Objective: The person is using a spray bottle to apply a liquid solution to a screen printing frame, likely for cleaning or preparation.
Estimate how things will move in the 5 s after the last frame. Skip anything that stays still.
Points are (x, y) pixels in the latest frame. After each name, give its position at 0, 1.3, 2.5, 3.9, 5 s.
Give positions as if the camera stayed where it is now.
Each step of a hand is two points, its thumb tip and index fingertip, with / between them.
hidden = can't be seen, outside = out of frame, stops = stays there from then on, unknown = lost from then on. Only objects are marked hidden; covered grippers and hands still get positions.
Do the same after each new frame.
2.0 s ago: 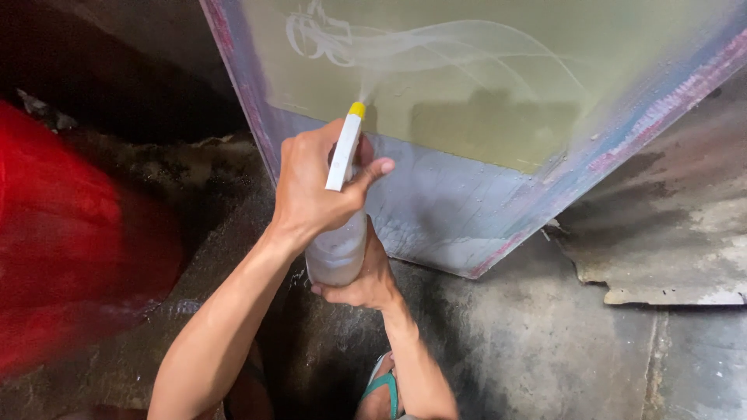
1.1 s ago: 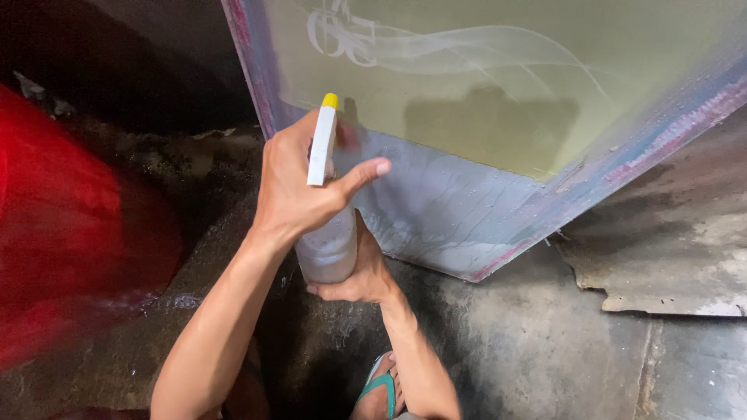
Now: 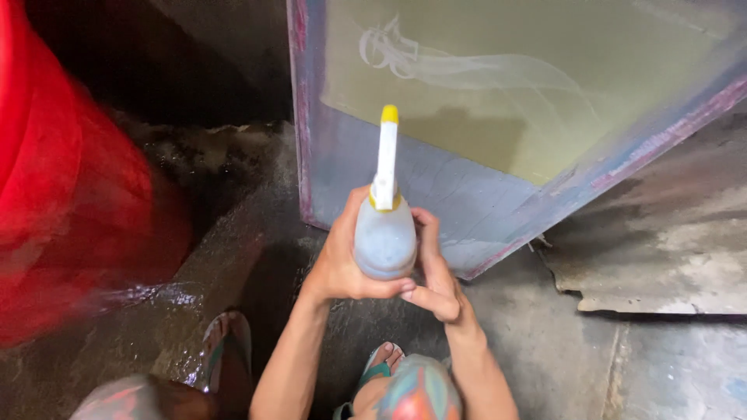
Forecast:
translucent spray bottle with white and yellow trigger head: (385, 219) (359, 209) (368, 195) (365, 188) (374, 195)
left hand: (412, 291)/(390, 189) (374, 273)/(372, 214) (377, 269)/(378, 204) (371, 268)/(370, 205) (376, 271)/(380, 210)
right hand: (397, 298)/(404, 209) (363, 178)/(368, 166) (364, 171)/(373, 168) (362, 169)/(374, 165) (373, 173)/(387, 161)

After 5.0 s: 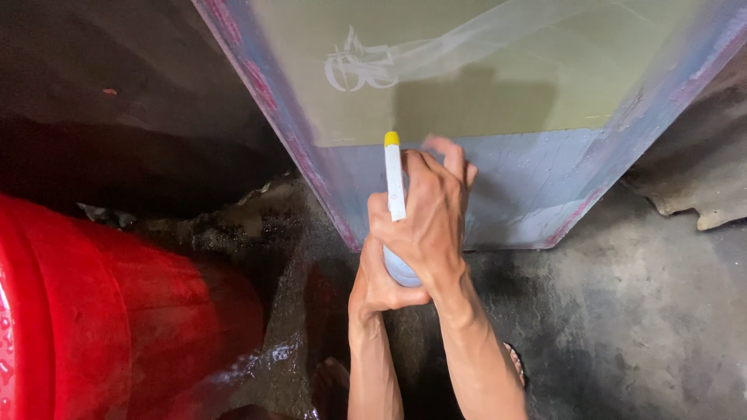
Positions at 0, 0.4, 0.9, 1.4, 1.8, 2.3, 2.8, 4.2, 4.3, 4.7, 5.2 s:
translucent spray bottle with white and yellow trigger head: (398, 217) (407, 216) (408, 218) (401, 218) (396, 213) (386, 210) (375, 197) (369, 214) (372, 225) (336, 258) (347, 262)
left hand: (435, 292)/(412, 225) (440, 288)/(419, 219) (441, 290)/(420, 220) (439, 291)/(416, 222) (443, 272)/(408, 208) (429, 269)/(407, 215) (425, 261)/(403, 208) (424, 286)/(394, 219) (421, 297)/(393, 224) (394, 330)/(342, 224) (378, 204)/(348, 175)
right hand: (386, 200)/(396, 180) (387, 201)/(400, 190) (398, 197)/(409, 177) (392, 201)/(405, 186) (391, 192)/(398, 171) (376, 188)/(388, 187) (366, 172)/(381, 171) (350, 201)/(370, 190) (344, 214)/(366, 198) (361, 338)/(372, 240) (339, 318)/(381, 248)

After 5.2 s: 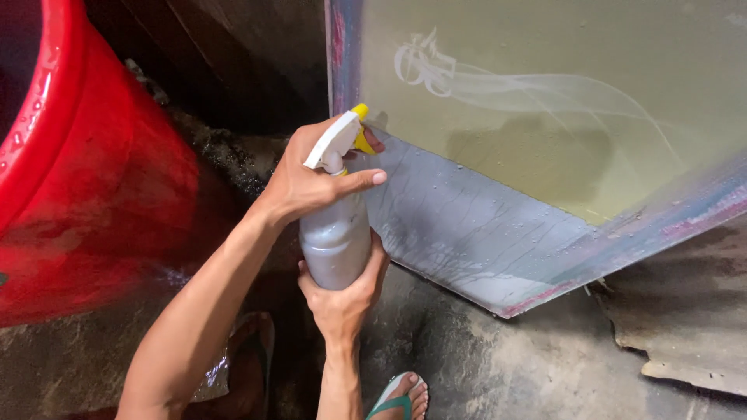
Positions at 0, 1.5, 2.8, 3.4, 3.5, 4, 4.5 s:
translucent spray bottle with white and yellow trigger head: (334, 219) (335, 226) (329, 236) (328, 232) (327, 230) (329, 210) (331, 210)
left hand: (385, 182)/(374, 146) (388, 171)/(373, 154) (390, 177)/(371, 169) (376, 164)/(359, 172) (383, 169)/(365, 158) (390, 143)/(370, 139) (392, 144)/(372, 141)
right hand: (301, 266)/(367, 227) (300, 257)/(356, 214) (296, 266)/(350, 222) (299, 264)/(351, 220) (298, 264)/(350, 219) (293, 243)/(350, 201) (294, 239)/(350, 202)

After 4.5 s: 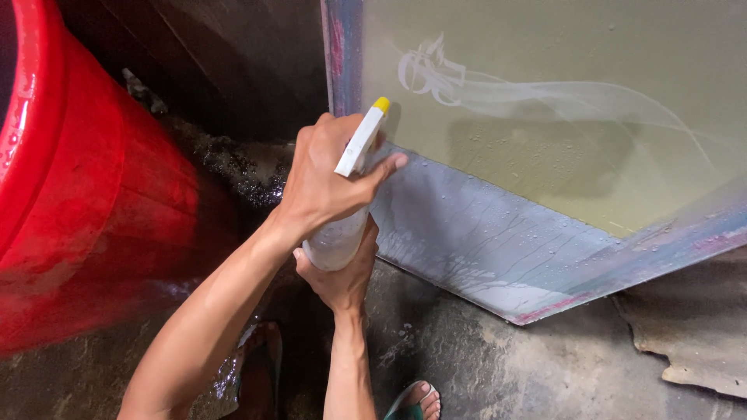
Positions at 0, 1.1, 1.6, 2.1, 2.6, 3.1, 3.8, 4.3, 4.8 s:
translucent spray bottle with white and yellow trigger head: (336, 228) (339, 232) (341, 234) (342, 232) (344, 234) (342, 233) (339, 229) (329, 225) (322, 219)
left hand: (400, 161)/(379, 157) (401, 162)/(378, 158) (404, 171)/(382, 157) (403, 172)/(378, 154) (405, 175)/(380, 166) (402, 165)/(376, 163) (397, 162)/(377, 160) (402, 162)/(370, 143) (385, 160)/(354, 150)
right hand: (298, 256)/(356, 216) (306, 262)/(361, 220) (309, 264)/(362, 223) (310, 268)/(364, 223) (310, 268)/(362, 226) (307, 267)/(360, 223) (305, 263)/(359, 221) (300, 263)/(352, 217) (292, 259)/(346, 212)

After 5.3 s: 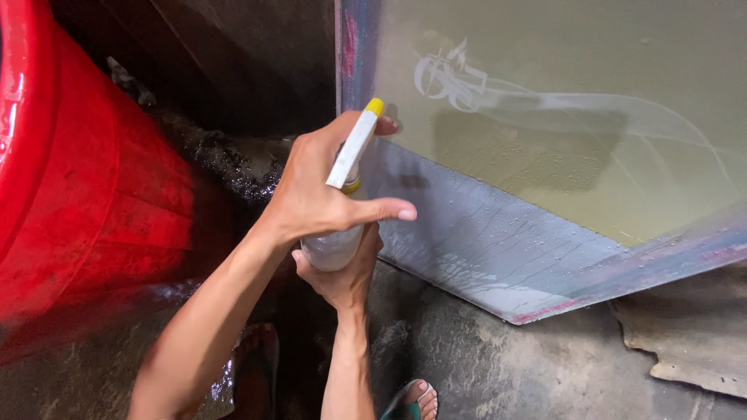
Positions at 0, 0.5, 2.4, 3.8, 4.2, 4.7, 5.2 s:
translucent spray bottle with white and yellow trigger head: (334, 237) (334, 229) (414, 249) (424, 230) (432, 214) (433, 208) (431, 206)
left hand: (412, 215)/(393, 131) (412, 177)/(382, 155) (412, 331)/(421, 221) (429, 314)/(428, 224) (431, 308)/(436, 224) (429, 303)/(436, 209) (425, 306)/(433, 212)
right hand: (298, 257)/(363, 212) (298, 257)/(357, 215) (405, 327)/(464, 255) (417, 204)/(421, 186) (418, 191)/(427, 183) (418, 183)/(424, 172) (417, 187)/(427, 171)

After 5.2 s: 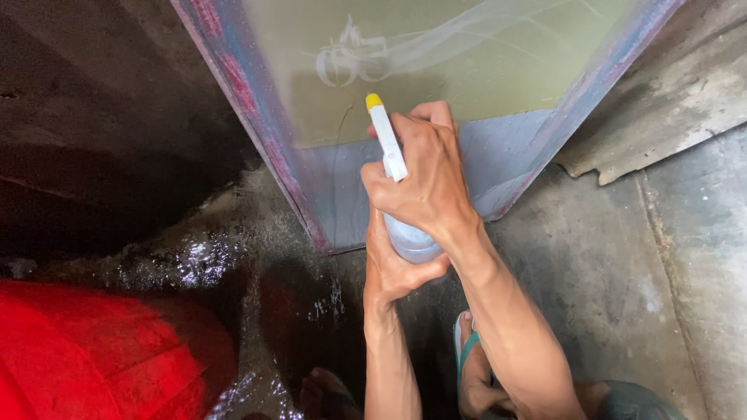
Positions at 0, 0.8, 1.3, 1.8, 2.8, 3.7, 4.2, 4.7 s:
translucent spray bottle with white and yellow trigger head: (399, 180) (396, 186) (392, 192) (397, 198) (386, 198) (396, 201) (469, 211) (362, 276)
left hand: (451, 261)/(402, 183) (452, 266)/(412, 201) (452, 269)/(417, 207) (457, 276)/(419, 216) (445, 274)/(407, 216) (449, 278)/(413, 209) (504, 284)/(470, 205) (445, 310)/(358, 186)
right hand: (380, 173)/(376, 154) (390, 180)/(394, 171) (389, 186)/(394, 175) (392, 191)/(403, 187) (382, 188)/(389, 172) (388, 186)/(399, 171) (442, 222)/(463, 147) (371, 352)/(365, 231)

